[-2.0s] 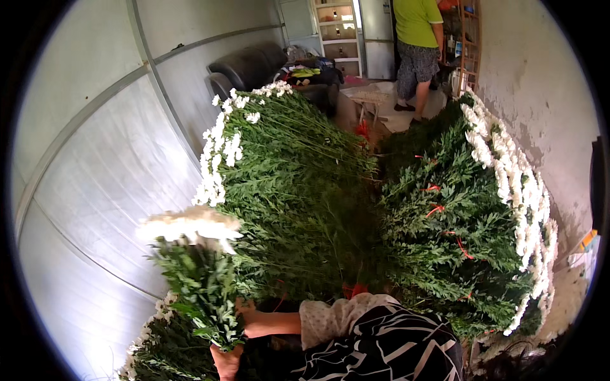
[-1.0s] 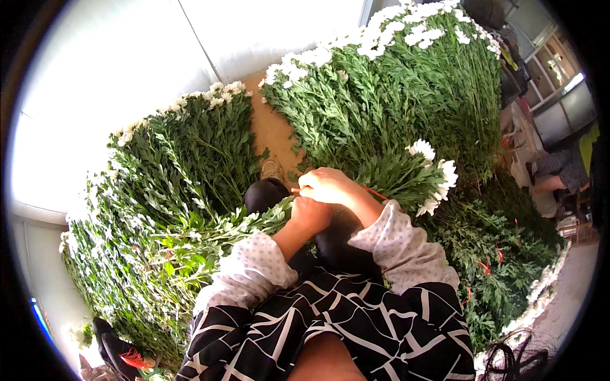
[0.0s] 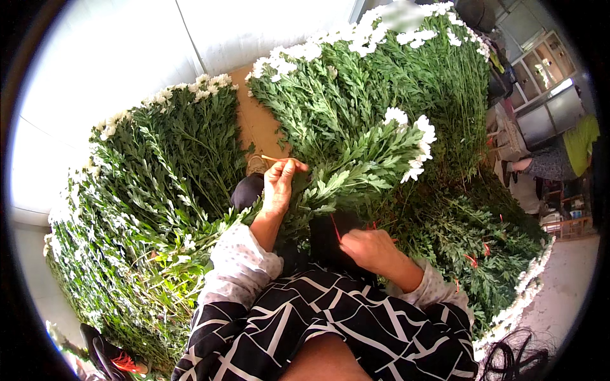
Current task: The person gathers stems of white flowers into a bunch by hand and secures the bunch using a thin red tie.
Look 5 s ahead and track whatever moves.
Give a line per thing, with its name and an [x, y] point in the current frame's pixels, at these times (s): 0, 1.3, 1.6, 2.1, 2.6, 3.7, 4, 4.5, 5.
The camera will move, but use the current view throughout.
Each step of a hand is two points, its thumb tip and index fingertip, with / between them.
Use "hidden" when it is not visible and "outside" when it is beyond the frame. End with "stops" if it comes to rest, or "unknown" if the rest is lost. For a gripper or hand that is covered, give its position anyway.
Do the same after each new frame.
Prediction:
bunch of white flowers: [338, 186] [366, 163] [365, 161] [358, 159] [358, 159] [349, 160] [347, 157] [349, 155] [351, 161]
thin red tie: [319, 195] [302, 170] [304, 169] [303, 171] [315, 179] [326, 180] [323, 176] [323, 179] [312, 183]
left hand: [294, 160]/[301, 165] [300, 169]/[302, 181] [296, 160]/[300, 172] [286, 145]/[288, 159] [296, 145]/[293, 156] [325, 181]/[325, 181] [321, 175]/[322, 171] [320, 171]/[319, 170] [292, 169]/[284, 170]
right hand: [347, 246]/[353, 244] [307, 178]/[312, 174] [310, 181]/[318, 178] [319, 203]/[324, 201] [331, 195]/[330, 204] [328, 182]/[333, 179] [328, 180]/[330, 176] [331, 176]/[332, 173] [336, 197]/[336, 193]

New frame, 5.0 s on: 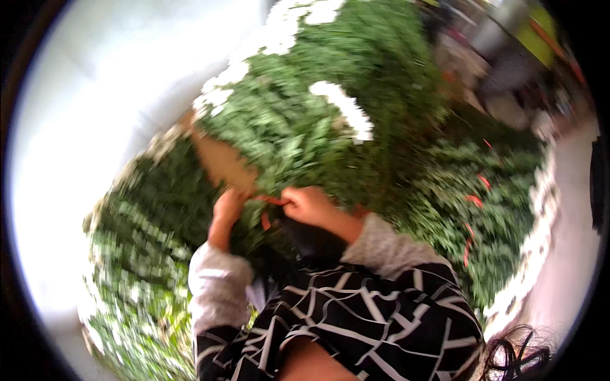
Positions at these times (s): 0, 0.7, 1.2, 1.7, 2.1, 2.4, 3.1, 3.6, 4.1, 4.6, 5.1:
bunch of white flowers: [297, 164] [310, 160] [222, 127] hidden outside outside hidden hidden hidden hidden hidden
thin red tie: [268, 201] [277, 204] [203, 175] outside outside hidden hidden hidden hidden hidden hidden
bunch of white flowers: hidden hidden hidden hidden hidden hidden hidden hidden [293, 102] [286, 107] [262, 109]
left hand: [248, 195]/[244, 198] [272, 223]/[260, 197] [192, 224]/[166, 203] outside outside outside [163, 239]/[155, 233] [244, 137]/[249, 137] [250, 137]/[254, 136] [243, 140]/[248, 138] [232, 139]/[236, 137]
right hand: [289, 206]/[288, 202] [286, 195]/[287, 201] [243, 178]/[244, 167] [217, 213]/[213, 213] [218, 219]/[216, 216] [220, 218]/[219, 214] [310, 159]/[307, 154] [299, 123]/[304, 115] [301, 112]/[307, 110] [294, 118]/[301, 119] [276, 120]/[283, 118]

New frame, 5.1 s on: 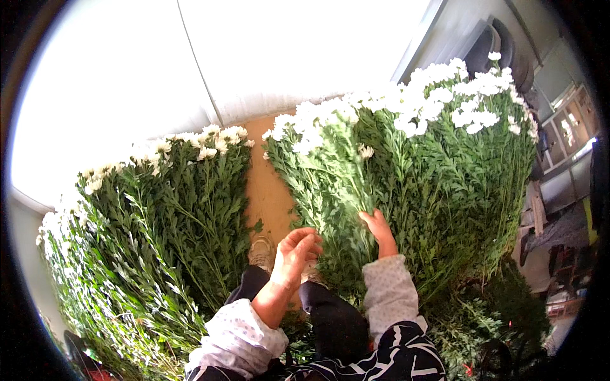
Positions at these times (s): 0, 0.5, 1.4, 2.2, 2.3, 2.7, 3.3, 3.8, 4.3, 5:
bunch of white flowers: [351, 186] [365, 217] [390, 212] [327, 205] [324, 207] [311, 213] [242, 219] [238, 230] [252, 215] [286, 210]
left hand: [311, 236]/[314, 232] [332, 219]/[331, 211] [340, 224]/[346, 220] [341, 240]/[342, 233] [339, 240]/[340, 228] [334, 238]/[336, 238] [266, 232]/[265, 226] [267, 241]/[262, 233] [286, 230]/[287, 226] [313, 230]/[310, 222]
right hand: [359, 212]/[365, 208] [368, 277]/[375, 269] [387, 274]/[390, 262] [350, 278]/[350, 268] [347, 280]/[345, 269] [338, 279]/[336, 264] [369, 221]/[377, 217] [346, 218]/[365, 211] [386, 201]/[398, 189] [327, 265]/[329, 243]

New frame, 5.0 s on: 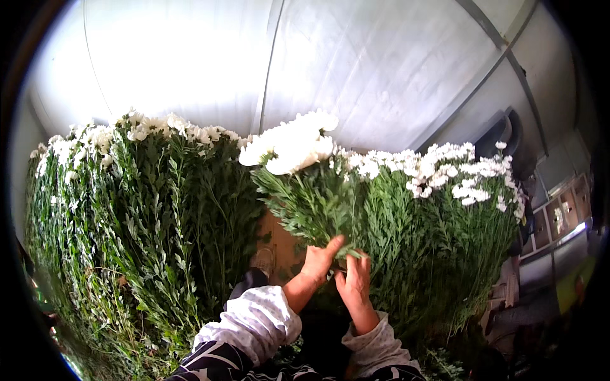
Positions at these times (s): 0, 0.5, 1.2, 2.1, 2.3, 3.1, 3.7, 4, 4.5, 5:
bunch of white flowers: [322, 219] [281, 225] [266, 232] stops
left hand: [342, 238]/[336, 233] [306, 235]/[306, 234] [289, 240]/[286, 238] [287, 239]/[289, 239] [287, 239]/[288, 239] [280, 239]/[286, 243] [282, 239]/[287, 242] [282, 239]/[287, 242] [284, 239]/[286, 238] [287, 238]/[287, 237]
right hand: [340, 271]/[348, 252] [319, 283]/[322, 256] [369, 233]/[367, 233] [338, 248]/[352, 234] [336, 238]/[345, 227] [342, 224]/[357, 219] [381, 236]/[390, 232] [317, 242]/[335, 231] [345, 247]/[348, 237] [366, 242]/[371, 240]

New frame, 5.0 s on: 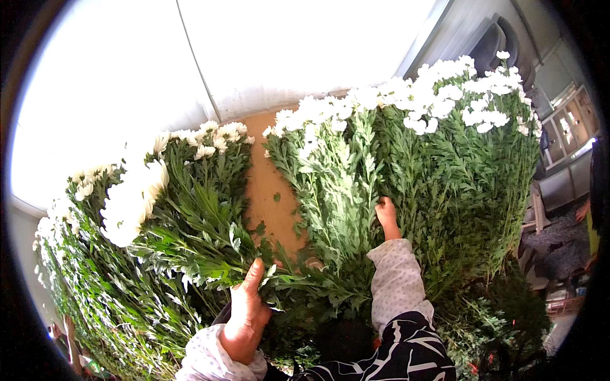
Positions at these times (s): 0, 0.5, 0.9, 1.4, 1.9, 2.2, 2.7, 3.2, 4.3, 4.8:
bunch of white flowers: [224, 259] [219, 263] [222, 263] [219, 263] [216, 264] [221, 263] [226, 238] [251, 225] [222, 248] [244, 230]
left hand: [256, 261]/[261, 253] [252, 262]/[260, 256] [252, 262]/[263, 257] [251, 262]/[260, 256] [247, 262]/[260, 261] [250, 263]/[263, 261] [259, 245]/[262, 237] [266, 239]/[281, 229] [244, 250]/[245, 244] [269, 251]/[264, 229]
right hand: [376, 203]/[381, 198] [368, 188]/[374, 184] [369, 189]/[378, 186] [351, 189]/[353, 187] [353, 168]/[362, 174] [342, 172]/[355, 169] [341, 231]/[339, 231] [305, 271]/[299, 255] [365, 179]/[369, 177] [309, 245]/[301, 228]

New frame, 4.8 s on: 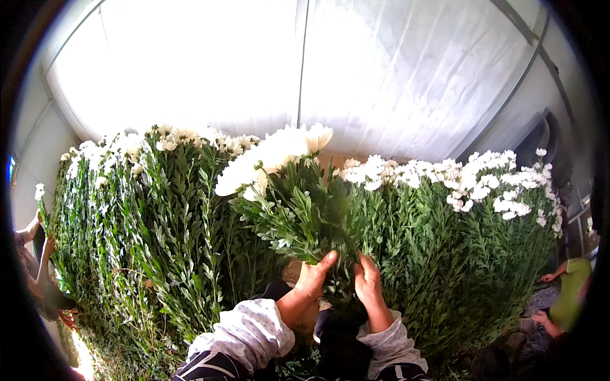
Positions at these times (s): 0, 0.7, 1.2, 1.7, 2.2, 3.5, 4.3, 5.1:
bunch of white flowers: [316, 236] [310, 232] [77, 184] [367, 346] [374, 348] [321, 322] [328, 325] [328, 326]
thin red tie: hidden hidden hidden hidden hidden [357, 376] hidden [380, 332]
right hand: [358, 265]/[358, 250] [331, 287]/[348, 264] [396, 355]/[408, 347] [325, 379]/[346, 350] [337, 364]/[351, 345] [376, 368]/[371, 372] unknown

